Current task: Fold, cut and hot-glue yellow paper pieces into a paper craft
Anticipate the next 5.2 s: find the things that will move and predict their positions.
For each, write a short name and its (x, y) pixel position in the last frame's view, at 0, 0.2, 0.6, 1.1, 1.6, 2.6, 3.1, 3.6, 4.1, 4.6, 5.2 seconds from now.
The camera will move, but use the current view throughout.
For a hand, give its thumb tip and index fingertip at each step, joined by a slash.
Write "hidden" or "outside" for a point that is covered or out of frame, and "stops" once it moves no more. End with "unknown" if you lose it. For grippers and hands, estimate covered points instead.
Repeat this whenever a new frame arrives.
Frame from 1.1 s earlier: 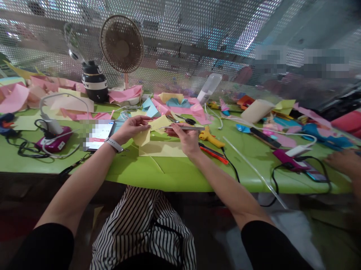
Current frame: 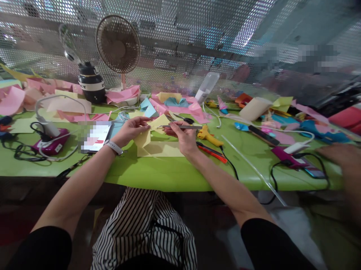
folded yellow paper card: (156, 124) (156, 124) (157, 124) (157, 123) (157, 123) (157, 128) (158, 124) (161, 119) (151, 119) (143, 118) (132, 113)
metal tweezers: (186, 127) (186, 127) (186, 128) (188, 127) (185, 127) (179, 134) (183, 128) (192, 124) (185, 128) (182, 126) (167, 144)
left hand: (151, 128)/(151, 121) (151, 128)/(151, 121) (151, 127)/(152, 121) (151, 127)/(151, 121) (151, 128)/(152, 120) (155, 134)/(153, 126) (150, 123)/(145, 113) (164, 145)/(166, 125) (160, 130)/(161, 124) (153, 123)/(149, 122) (143, 118)/(140, 118)
right hand: (170, 123)/(172, 124) (171, 123)/(172, 124) (171, 123)/(172, 124) (173, 122)/(174, 123) (170, 124)/(171, 125) (162, 130)/(167, 123) (168, 125)/(174, 120) (177, 121)/(184, 115) (170, 125)/(175, 118) (176, 117)/(171, 118) (186, 135)/(182, 121)

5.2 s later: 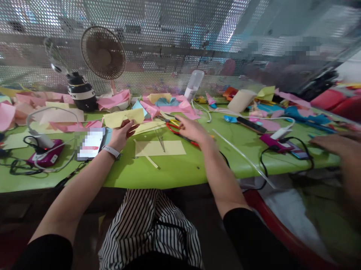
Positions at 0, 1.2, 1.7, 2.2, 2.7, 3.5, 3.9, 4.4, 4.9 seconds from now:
folded yellow paper card: (124, 118) (133, 121) (134, 121) (134, 121) (134, 121) (134, 121) (134, 120) (129, 118) (127, 117)
yellow hot glue gun: (210, 136) (158, 132) (158, 132) (158, 132) (158, 132) (158, 132) (159, 132) (183, 119) (200, 128)
left hand: (135, 121)/(132, 121) (143, 127)/(142, 125) (143, 128)/(143, 124) (144, 128)/(144, 125) (143, 128)/(143, 125) (143, 128)/(144, 125) (144, 128)/(144, 124) (139, 125)/(138, 122) (138, 122)/(135, 121)
right hand: (179, 133)/(174, 120) (150, 139)/(158, 139) (149, 137)/(157, 139) (150, 136)/(157, 139) (150, 136)/(158, 139) (151, 137)/(157, 139) (150, 137)/(157, 139) (177, 126)/(184, 123) (200, 131)/(200, 128)

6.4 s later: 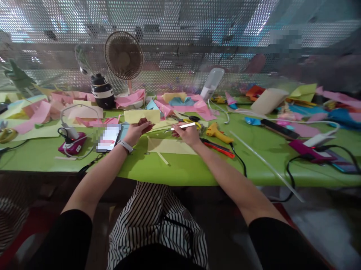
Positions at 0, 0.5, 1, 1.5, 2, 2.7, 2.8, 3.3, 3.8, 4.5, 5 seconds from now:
folded yellow paper card: (142, 116) (142, 117) (143, 117) (143, 117) (142, 117) (149, 121) (149, 121) (149, 121) (147, 120) stops
metal tweezers: (183, 126) (175, 131) (175, 131) (174, 133) (174, 134) (176, 134) (176, 134) (175, 134) (172, 134) (168, 129) (181, 126)
left hand: (151, 123)/(149, 120) (151, 123)/(150, 121) (151, 123)/(149, 121) (151, 123)/(150, 122) (151, 123)/(149, 122) (159, 130)/(158, 126) (159, 130)/(158, 126) (159, 130)/(157, 125) (154, 127)/(151, 126) (151, 126)/(147, 124) (151, 126)/(148, 125)
right hand: (170, 125)/(172, 130) (165, 132)/(163, 133) (164, 132)/(163, 133) (163, 135)/(162, 136) (165, 133)/(163, 133) (166, 131)/(162, 131) (166, 131)/(162, 131) (166, 132)/(162, 131) (163, 132)/(159, 129) (159, 128)/(157, 128) (167, 121)/(165, 120)

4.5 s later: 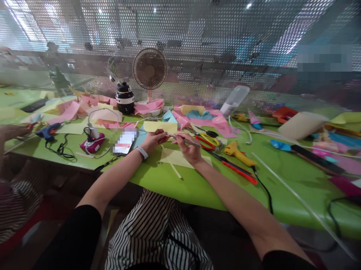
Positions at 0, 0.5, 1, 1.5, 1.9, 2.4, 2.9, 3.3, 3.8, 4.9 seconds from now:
folded yellow paper card: (161, 127) (161, 128) (162, 128) (162, 126) (166, 127) (170, 127) (170, 127) (163, 124) (169, 126) (165, 128)
metal tweezers: (187, 140) (201, 139) (194, 135) (192, 135) (201, 135) (202, 132) (201, 131) (201, 131) hidden hidden
left hand: (167, 133)/(164, 132) (168, 134)/(164, 133) (169, 133)/(165, 132) (171, 132)/(167, 131) (173, 134)/(169, 133) (175, 135)/(171, 133) (175, 135)/(171, 133) (170, 130)/(168, 129) (176, 133)/(173, 131) (171, 126)/(170, 126)
right hand: (177, 137)/(174, 137) (187, 132)/(183, 130) (186, 130)/(184, 129) (186, 130)/(183, 129) (191, 125)/(191, 125) (192, 122)/(191, 124) (195, 122)/(195, 125) (196, 129)/(190, 128) (180, 133)/(182, 138) (171, 138)/(174, 142)

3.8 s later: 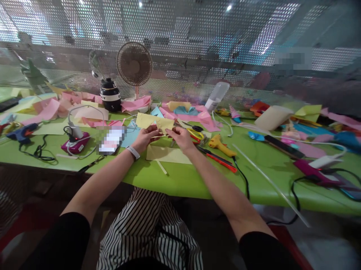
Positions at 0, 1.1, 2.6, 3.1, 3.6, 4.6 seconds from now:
folded yellow paper card: (155, 123) (150, 126) (176, 110) (184, 92) (182, 104) (182, 104)
flat yellow paper offcut: (164, 128) (164, 128) (164, 128) (164, 128) (164, 128) (153, 119)
left hand: (162, 130)/(159, 128) (157, 123)/(156, 124) (147, 122)/(147, 121) (148, 122)/(147, 120) (146, 121)/(145, 119) (137, 118)/(137, 116)
right hand: (166, 130)/(168, 135) (157, 135)/(161, 139) (184, 116)/(187, 114) (189, 97)/(193, 96) (179, 115)/(179, 114) (162, 123)/(160, 124)

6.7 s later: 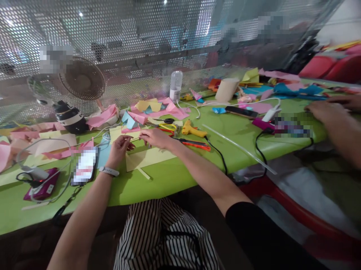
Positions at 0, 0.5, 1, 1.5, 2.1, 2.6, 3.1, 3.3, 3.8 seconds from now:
folded yellow paper card: (148, 106) (148, 106) (148, 106) (148, 106) (148, 106) (148, 106) (148, 106) (146, 97) hidden
thin yellow paper strip: (135, 139) (130, 134) (130, 134) (130, 134) (168, 95) hidden hidden hidden hidden
large pink paper sheet: (165, 112) (165, 112) (165, 112) (165, 112) (165, 112) (165, 112) (155, 112) (145, 105) (140, 86)
left hand: (134, 137)/(132, 139) (134, 138)/(132, 139) (133, 137)/(131, 139) (133, 137)/(132, 138) (131, 138)/(131, 140) (132, 138)/(133, 141) (135, 141)/(138, 143) (135, 141)/(138, 143) (132, 138)/(134, 141)
right hand: (139, 137)/(138, 141) (134, 137)/(134, 139) (132, 135)/(133, 136) (133, 131)/(135, 133) (164, 94)/(164, 102) (157, 111)/(156, 112) (153, 115)/(153, 116) (152, 103)/(151, 103) (152, 76)/(150, 79)

